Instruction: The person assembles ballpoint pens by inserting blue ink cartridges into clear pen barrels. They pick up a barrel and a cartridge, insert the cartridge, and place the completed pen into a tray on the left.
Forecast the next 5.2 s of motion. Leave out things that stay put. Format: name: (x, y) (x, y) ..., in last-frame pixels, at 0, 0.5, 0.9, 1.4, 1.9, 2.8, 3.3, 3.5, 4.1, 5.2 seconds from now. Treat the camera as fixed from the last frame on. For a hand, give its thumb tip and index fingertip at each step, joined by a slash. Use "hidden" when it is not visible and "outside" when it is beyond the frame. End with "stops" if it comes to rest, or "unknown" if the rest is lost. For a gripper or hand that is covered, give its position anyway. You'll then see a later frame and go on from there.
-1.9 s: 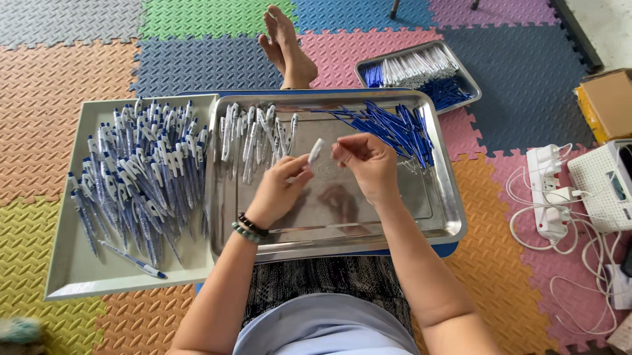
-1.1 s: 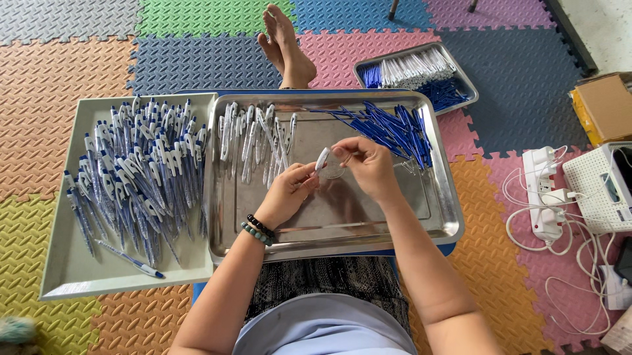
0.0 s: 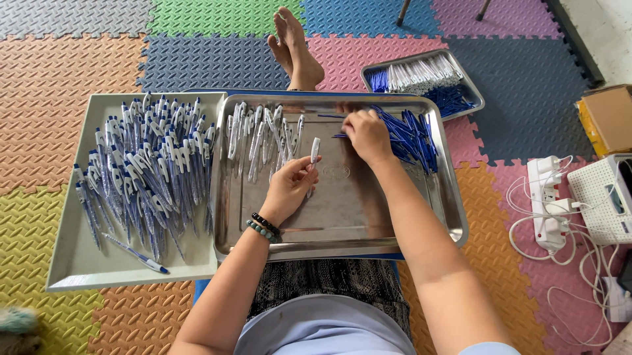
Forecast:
clear pen barrel with white clip: (313, 165) (315, 167) (320, 172) (325, 174) stops
blue ink cartridge: hidden (340, 120) (356, 114) (338, 131) hidden hidden hidden hidden hidden hidden
left hand: (316, 171)/(317, 156) (319, 174)/(318, 162) (322, 181)/(322, 164) (325, 185)/(326, 167) stops
right hand: (344, 128)/(347, 126) (334, 118)/(338, 117) (357, 119)/(377, 89) (337, 139)/(345, 111) (333, 154)/(334, 149) (392, 167)/(393, 163) (374, 155)/(373, 148) (357, 154)/(360, 147) (395, 145)/(394, 142) (346, 133)/(351, 127)

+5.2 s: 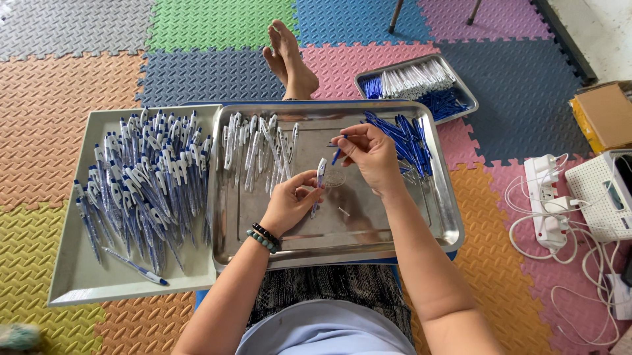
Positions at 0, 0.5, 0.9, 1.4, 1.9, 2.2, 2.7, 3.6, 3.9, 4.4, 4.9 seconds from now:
blue pen plunger: (338, 152) (337, 151) (334, 153) (331, 157) (327, 153) (324, 151) (320, 148) hidden hidden hidden hidden
clear pen barrel with white clip: hidden hidden hidden hidden hidden hidden hidden hidden hidden (284, 140) (336, 178)
small metal spring: (344, 211) (344, 211) (344, 211) (344, 211) (344, 211) (344, 211) (344, 211) (342, 206) (340, 205) (347, 179) (345, 154)
left hand: (321, 192)/(319, 173) (321, 193)/(322, 174) (321, 191)/(321, 173) (320, 189)/(322, 172) (319, 188)/(322, 174) (319, 189)/(321, 175) (313, 183)/(313, 166) (164, 169)/(149, 157) (274, 154)/(270, 152) (290, 156)/(286, 136) (332, 194)/(335, 176)
right hand: (338, 140)/(343, 134) (336, 138)/(344, 134) (331, 146)/(335, 141) (332, 151)/(335, 147) (328, 155)/(330, 154) (329, 156)/(333, 157) (337, 150)/(340, 146) (345, 207)/(345, 204) (344, 206)/(345, 202) (348, 184)/(345, 176) (345, 148)/(352, 144)

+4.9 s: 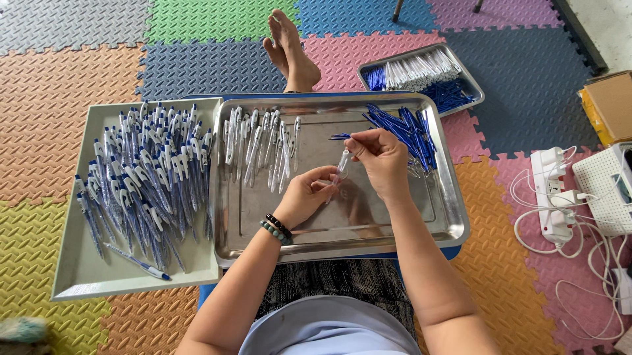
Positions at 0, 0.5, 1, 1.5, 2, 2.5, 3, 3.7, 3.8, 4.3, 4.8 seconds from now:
blue ink cartridge: hidden hidden hidden (386, 151) (403, 119) (367, 129) hidden hidden hidden hidden hidden
blue pen plunger: hidden hidden hidden hidden hidden hidden hidden (394, 169) (393, 170) (394, 172) (383, 157)
left hand: (334, 188)/(337, 170) (332, 188)/(336, 170) (331, 178)/(331, 163) stops
right hand: (348, 141)/(354, 137) (346, 151)/(351, 149) (393, 160)/(392, 157) (383, 152)/(383, 150) (397, 114)/(414, 91) (368, 120)/(381, 98) (343, 144)/(339, 139) (404, 175)/(403, 170) (402, 177)/(401, 173) (395, 168)/(396, 163) (381, 157)/(383, 150)

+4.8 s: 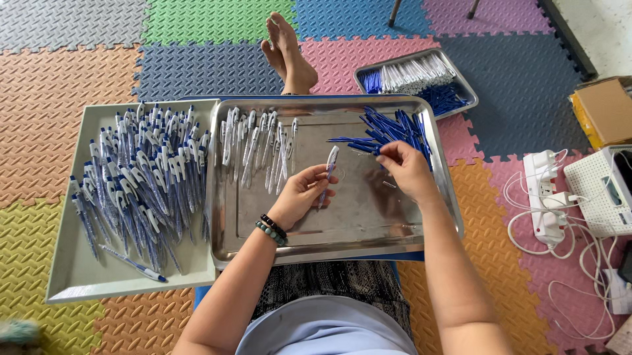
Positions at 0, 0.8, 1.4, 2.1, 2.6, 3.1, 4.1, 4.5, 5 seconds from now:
blue pen plunger: (379, 158) (351, 141) stops
right hand: (377, 158)/(380, 152) (351, 141)/(354, 126) (347, 141)/(353, 130) (347, 143)/(355, 139) (349, 137)/(354, 133) (350, 134)/(356, 132) (348, 135)/(353, 131) stops

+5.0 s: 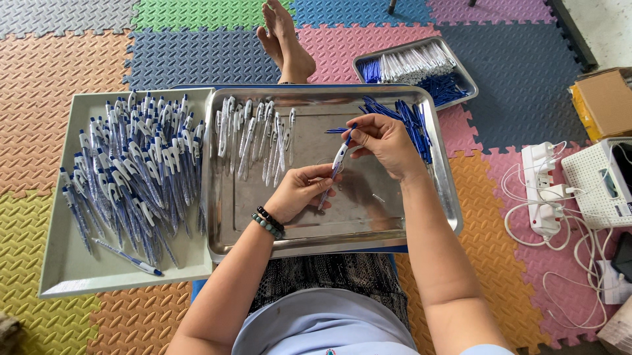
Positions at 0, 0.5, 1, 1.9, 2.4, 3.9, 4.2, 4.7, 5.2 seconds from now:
blue pen plunger: (350, 135) (356, 131) (354, 132) (352, 133) (339, 143) (343, 139) stops
right hand: (350, 131)/(349, 125) (360, 120)/(360, 114) (354, 124)/(357, 121) (349, 129)/(351, 120) (337, 144)/(339, 132) (345, 130)/(344, 132) (344, 133)/(343, 134) (350, 126)/(347, 127) (348, 126)/(348, 128)

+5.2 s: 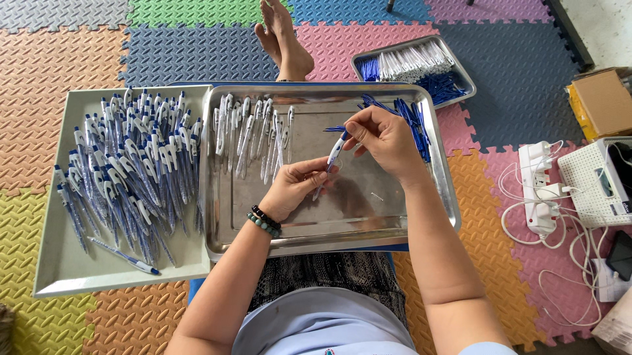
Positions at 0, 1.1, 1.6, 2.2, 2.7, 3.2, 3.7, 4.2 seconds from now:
blue pen plunger: (345, 135) hidden hidden hidden (328, 131) hidden hidden hidden
clear pen barrel with white clip: hidden hidden hidden hidden hidden hidden (273, 143) (325, 146)
small metal spring: (377, 196) (377, 196) (377, 196) (377, 196) (377, 196) (371, 196) (375, 182) (361, 144)
left hand: (328, 174)/(332, 156) (327, 175)/(331, 159) (328, 180)/(330, 163) (329, 177)/(332, 163) (321, 172)/(323, 152) (159, 147)/(140, 127) (291, 154)/(273, 137) (325, 168)/(329, 149)
right hand: (347, 124)/(347, 127) (339, 139)/(340, 145) (342, 139)/(347, 148) (341, 138)/(341, 142) (363, 180)/(363, 174) (369, 195)/(372, 191) (374, 187)/(374, 183) (363, 153)/(364, 146)

